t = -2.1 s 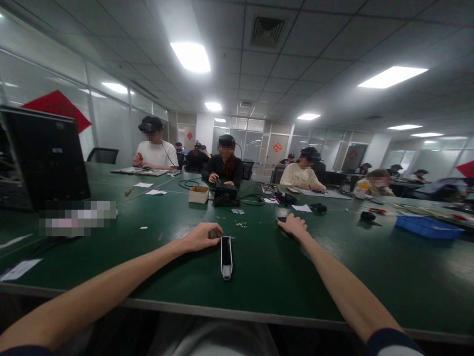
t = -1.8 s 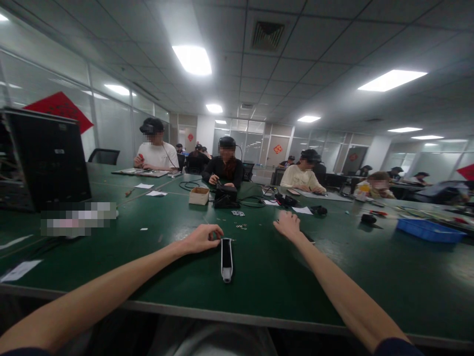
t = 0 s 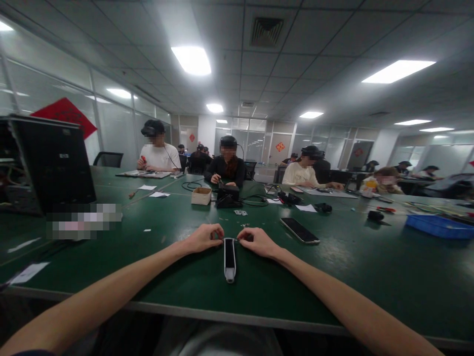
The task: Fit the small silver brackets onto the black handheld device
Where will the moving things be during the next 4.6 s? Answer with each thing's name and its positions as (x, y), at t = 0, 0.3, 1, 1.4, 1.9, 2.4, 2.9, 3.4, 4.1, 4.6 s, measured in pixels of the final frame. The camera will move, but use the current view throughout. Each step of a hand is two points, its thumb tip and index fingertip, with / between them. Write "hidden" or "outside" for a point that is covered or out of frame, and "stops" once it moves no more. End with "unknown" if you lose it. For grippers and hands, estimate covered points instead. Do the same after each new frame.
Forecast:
right hand: (242, 240)/(238, 239) (241, 241)/(237, 239) (239, 240)/(236, 238) (239, 240)/(236, 238) (234, 240)/(232, 239) (247, 225)/(245, 225) (241, 221)/(238, 221) stops

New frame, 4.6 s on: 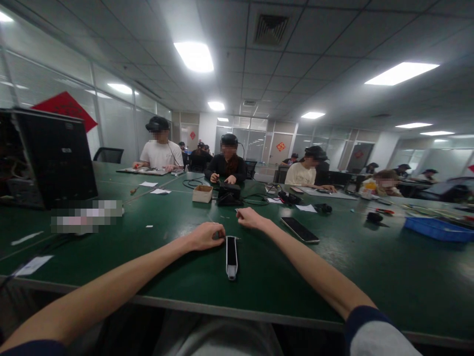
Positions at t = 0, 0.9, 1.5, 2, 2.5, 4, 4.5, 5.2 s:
black and silver handheld device: (231, 256) (231, 256) (230, 257) (231, 257) (230, 257) (213, 254) stops
right hand: (241, 221)/(238, 221) (244, 240)/(239, 238) (241, 240)/(238, 237) (239, 237)/(239, 243) (239, 238)/(238, 241) (236, 241)/(237, 239) (240, 248)/(237, 250) (243, 249)/(237, 253)

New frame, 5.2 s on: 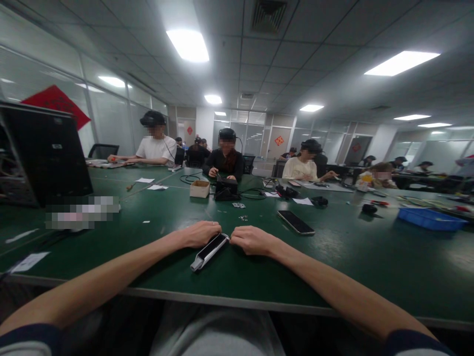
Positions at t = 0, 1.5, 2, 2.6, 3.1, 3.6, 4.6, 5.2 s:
black and silver handheld device: (210, 251) (225, 250) stops
left hand: (216, 234)/(216, 239) (218, 232)/(216, 236) (218, 233)/(216, 237) (218, 233)/(217, 236) (218, 233)/(216, 237) (218, 234)/(218, 234) (218, 234)/(221, 227) (224, 227)/(223, 226)
right hand: (239, 243)/(233, 246) (250, 215)/(247, 215) (248, 218)/(247, 217) (245, 218)/(244, 217) (245, 216)/(243, 215) (244, 219)/(245, 218) (233, 227)/(230, 227) (226, 224)/(227, 224)

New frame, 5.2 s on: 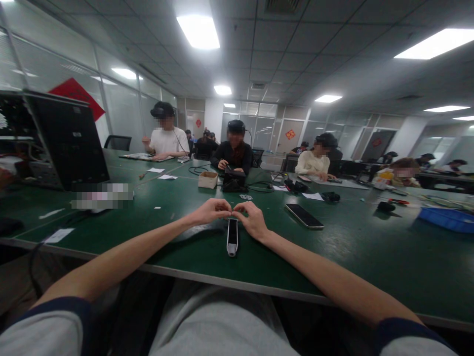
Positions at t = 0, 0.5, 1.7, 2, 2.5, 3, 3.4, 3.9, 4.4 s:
left hand: (232, 215)/(231, 214) (223, 216)/(226, 214) (228, 223)/(228, 218) (226, 223)/(226, 222) (228, 221)/(226, 221) (228, 222)/(227, 220) (227, 222)/(227, 218) (232, 217)/(231, 213) (231, 217)/(231, 214)
right hand: (234, 212)/(235, 213) (239, 215)/(241, 217) (249, 210)/(248, 212) (260, 207)/(257, 204) (256, 210)/(257, 211) (258, 208)/(259, 209) (242, 210)/(241, 211) (235, 214)/(234, 216) (235, 215)/(233, 217)

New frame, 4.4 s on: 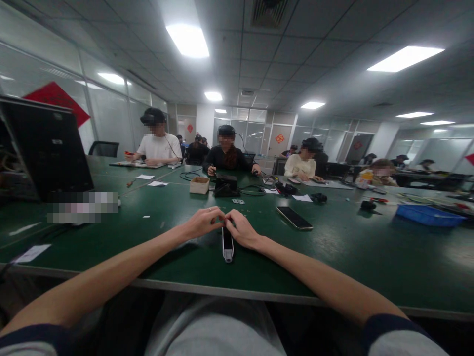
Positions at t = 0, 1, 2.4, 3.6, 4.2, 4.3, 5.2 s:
left hand: (223, 223)/(223, 220) (210, 225)/(210, 221) (218, 228)/(219, 225) stops
right hand: (227, 221)/(225, 223) (234, 218)/(234, 220) (236, 227)/(237, 229) (241, 215)/(243, 215) (242, 213)/(243, 216) (241, 215)/(241, 218) (237, 217)/(237, 221)

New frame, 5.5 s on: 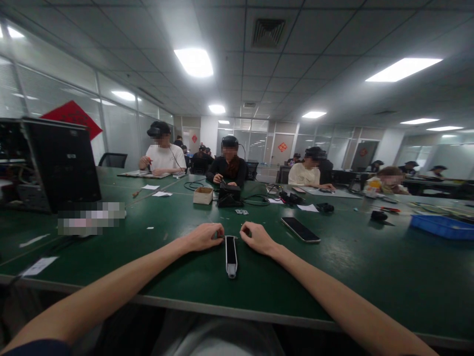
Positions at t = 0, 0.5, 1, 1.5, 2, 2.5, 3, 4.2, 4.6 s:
right hand: (242, 233)/(242, 235) (242, 239)/(241, 240) (241, 241)/(241, 240) (241, 241)/(240, 239) (239, 242)/(236, 237) (239, 241)/(237, 240) (237, 242)/(237, 239) (236, 241)/(234, 238) (252, 224)/(250, 223)

